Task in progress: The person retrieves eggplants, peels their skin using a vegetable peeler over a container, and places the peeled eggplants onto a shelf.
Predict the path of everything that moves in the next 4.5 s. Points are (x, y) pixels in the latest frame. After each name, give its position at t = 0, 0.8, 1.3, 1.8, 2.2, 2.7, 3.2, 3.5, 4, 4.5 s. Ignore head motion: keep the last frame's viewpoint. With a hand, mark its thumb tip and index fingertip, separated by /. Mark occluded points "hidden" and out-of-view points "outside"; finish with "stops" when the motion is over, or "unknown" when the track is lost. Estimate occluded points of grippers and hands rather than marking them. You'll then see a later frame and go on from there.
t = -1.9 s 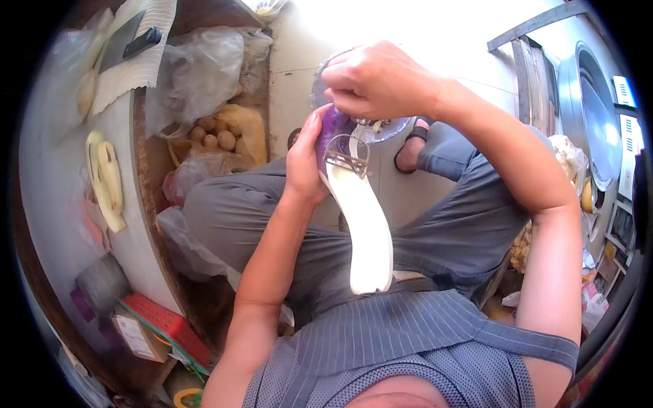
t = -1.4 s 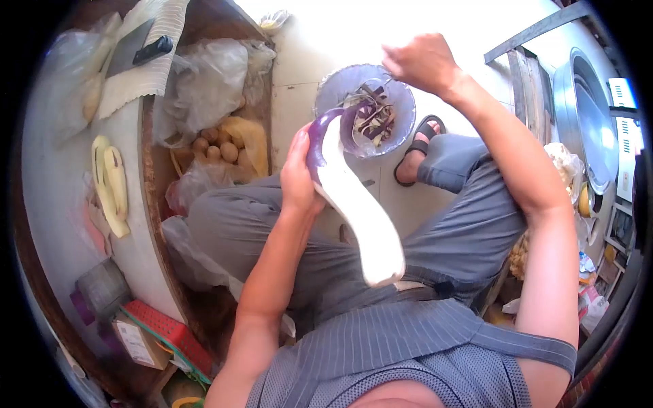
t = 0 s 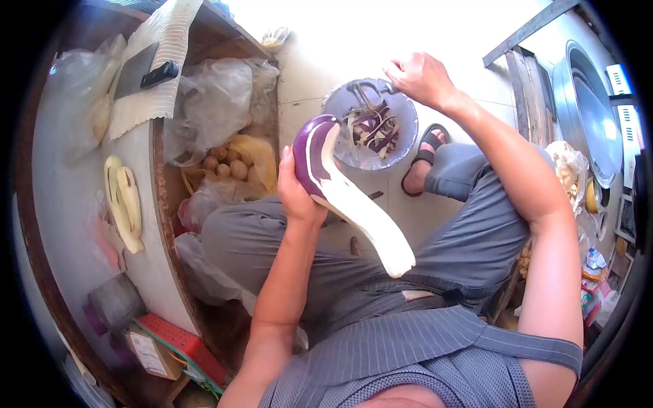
large curved eggplant: (347, 199) (344, 194) (337, 191) (339, 188) (343, 193) (343, 212) (322, 217) (319, 210) (301, 208) (304, 199)
metal vegetable peeler: (369, 90) (345, 81) (367, 94) (366, 93) (369, 104) (359, 111) (358, 112) (377, 103) (345, 173) (365, 132)
left hand: (283, 150)/(316, 140) (304, 153)/(317, 136) (301, 169)/(297, 135) (305, 167)/(303, 134) (311, 163)/(307, 134) (299, 151)/(343, 147) (303, 152)/(350, 143) (291, 149)/(343, 134) (302, 147)/(341, 148) (324, 152)/(360, 163)
right hand: (381, 69)/(397, 74) (361, 94)/(372, 90) (381, 81)/(385, 80) (384, 84)/(384, 80) (385, 86)/(389, 86) (375, 91)/(376, 88) (377, 92)/(383, 92) (389, 88)/(398, 91) (350, 131)/(372, 138) (364, 96)/(378, 92)

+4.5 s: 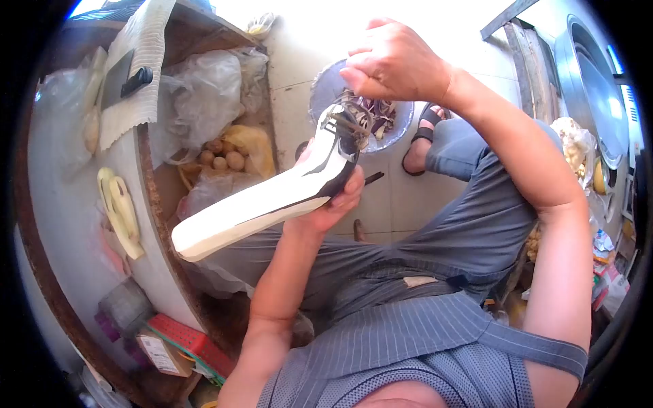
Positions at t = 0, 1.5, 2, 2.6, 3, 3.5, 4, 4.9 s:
large curved eggplant: (291, 192) (334, 195) (331, 198) (336, 218) (335, 213) (337, 190) (367, 205) (300, 172)
metal vegetable peeler: (350, 115) (351, 94) (342, 171) (366, 136) (321, 69) (336, 32) (381, 102) (354, 76)
left hand: (309, 140)/(347, 150) (288, 143)/(331, 129) (292, 138)/(343, 137) (331, 159)/(383, 195) (319, 151)/(383, 181) (313, 136)/(355, 136) (373, 170)/(384, 157) (253, 135)/(307, 121)
right hand: (345, 77)/(361, 71) (359, 65)/(377, 65) (336, 133)/(359, 128) (348, 97)/(374, 91) (337, 89)/(356, 89) (356, 71)/(353, 58) (353, 72)/(389, 70) (362, 94)/(386, 81)

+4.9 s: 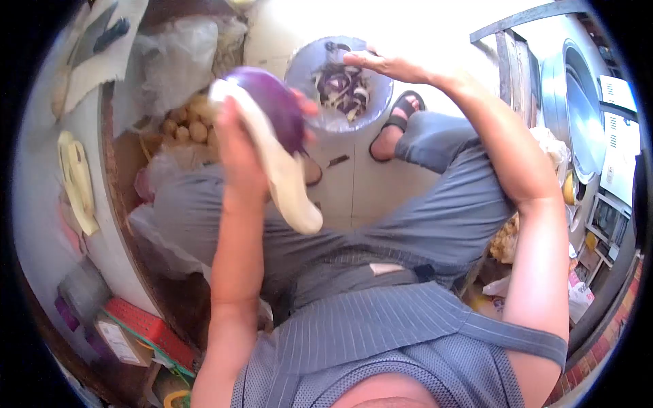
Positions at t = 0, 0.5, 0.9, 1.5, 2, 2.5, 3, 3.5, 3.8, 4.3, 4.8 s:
large curved eggplant: (271, 141) (189, 157) (242, 122) (238, 138) (290, 149) (308, 160) (314, 162) (318, 158) (309, 147) (297, 137) (304, 148)
metal vegetable peeler: (340, 51) (336, 166) (329, 179) (323, 122) (311, 69) (315, 134) (331, 114) (346, 76) (315, 29) (328, 42) (315, 139)
left hand: (226, 95)/(286, 87) (118, 147)/(174, 90) (188, 96)/(245, 72) (183, 104)/(234, 81) (244, 96)/(291, 90) (273, 96)/(311, 96) (282, 92)/(325, 106) (280, 107)/(344, 134) (267, 99)/(329, 118) (267, 98)/(300, 90) (277, 97)/(298, 88)
right hand: (346, 69)/(371, 61) (350, 161)/(346, 157) (333, 164)/(328, 161) (357, 131)/(347, 122) (328, 60)/(335, 52) (306, 89)/(333, 86) (319, 64)/(344, 65) (329, 52)/(359, 62) (328, 42)/(350, 62) (336, 57)/(344, 53) (307, 93)/(330, 87)

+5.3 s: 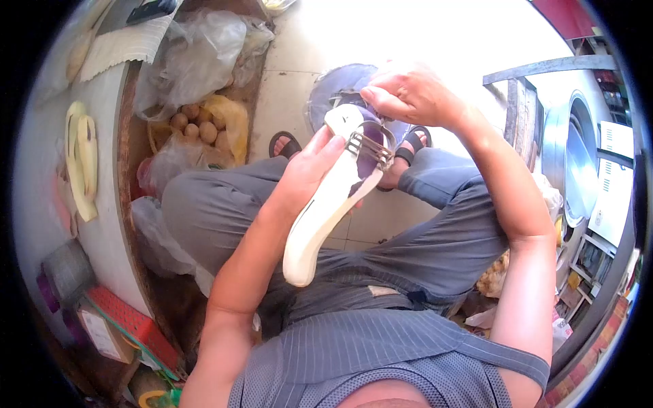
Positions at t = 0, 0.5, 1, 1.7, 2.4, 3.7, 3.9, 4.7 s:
large curved eggplant: (337, 186) (357, 197) (348, 183) (314, 176) (336, 185) (319, 182) (324, 189) (329, 186)
metal vegetable peeler: (373, 138) (394, 117) (360, 66) (359, 76) (363, 115) (360, 109) (336, 176) (347, 141)
left hand: (338, 138)/(355, 128) (356, 163)/(384, 142) (334, 146)/(359, 137) (285, 116)/(334, 134) (308, 125)/(353, 156) (286, 114)/(327, 133) (297, 117)/(333, 127) (306, 115)/(355, 143)
right hand: (365, 96)/(390, 101) (386, 80)/(409, 94) (377, 85)/(386, 95) (372, 90)/(382, 79) (372, 87)/(393, 100) (359, 121)/(377, 104) (338, 143)/(364, 135) (362, 102)/(379, 111)

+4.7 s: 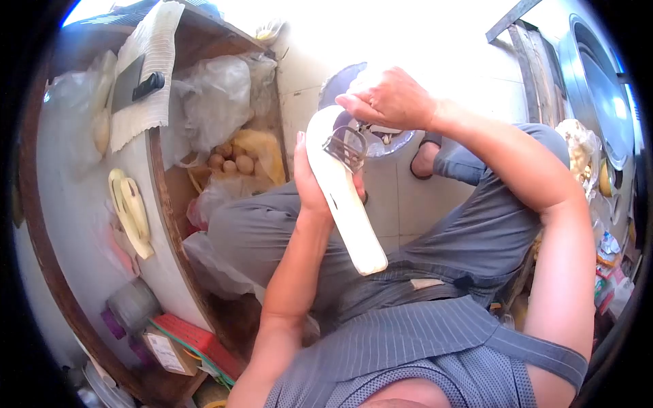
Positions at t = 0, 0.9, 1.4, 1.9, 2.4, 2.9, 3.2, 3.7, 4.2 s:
large curved eggplant: (339, 189) (315, 181) (335, 173) (342, 174) (345, 180) (346, 188) (337, 191) (322, 247) (142, 239)
metal vegetable peeler: (347, 143) (366, 89) (352, 113) (372, 102) (371, 102) (371, 102) (377, 104) (375, 107) (385, 108)
left hand: (300, 132)/(352, 143) (261, 164)/(331, 166) (282, 178)/(359, 151) (330, 208)/(357, 157) (331, 218)/(347, 169) (365, 225)/(355, 172) (381, 223)/(370, 169) (357, 304)/(319, 211) (202, 252)/(149, 216)
right hand: (347, 104)/(369, 106) (377, 73)/(373, 64) (350, 75)/(369, 86) (360, 69)/(393, 78) (364, 75)/(391, 80) (363, 77)/(388, 84) (374, 77)/(394, 76) (361, 64)/(402, 87) (373, 62)/(407, 82)

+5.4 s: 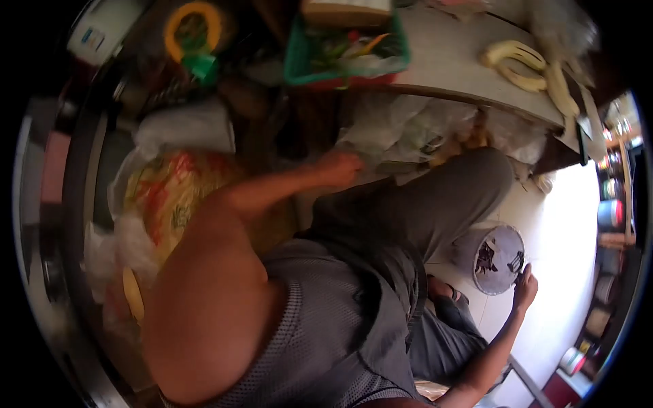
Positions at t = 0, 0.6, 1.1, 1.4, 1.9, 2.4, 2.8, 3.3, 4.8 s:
metal vegetable peeler: (517, 265) (498, 272) (500, 262) (504, 259) (557, 195) (596, 103) (581, 130) hidden (497, 314)
slender purple eggplant: hidden hidden hidden hidden hidden hidden (303, 185) (393, 202) (481, 269)
cleaver with black handle: (586, 135) (586, 135) (586, 135) (586, 135) (586, 135) (586, 135) (586, 135) hidden (511, 254)
left hand: (351, 175)/(359, 169) (277, 127)/(273, 118) (319, 123)/(320, 117) (306, 135)/(304, 132) (299, 129)/(296, 126) (288, 129)/(296, 130) (299, 184)/(315, 182) (402, 189)/(415, 196) (493, 270)/(497, 268)
right hand: (529, 264)/(518, 280) (508, 269)/(499, 290) (508, 256)/(504, 278) (515, 246)/(510, 270) (549, 242)/(536, 250) (592, 117)/(601, 129) (579, 155)/(588, 152) (628, 230)/(623, 220) (501, 312)/(508, 311)

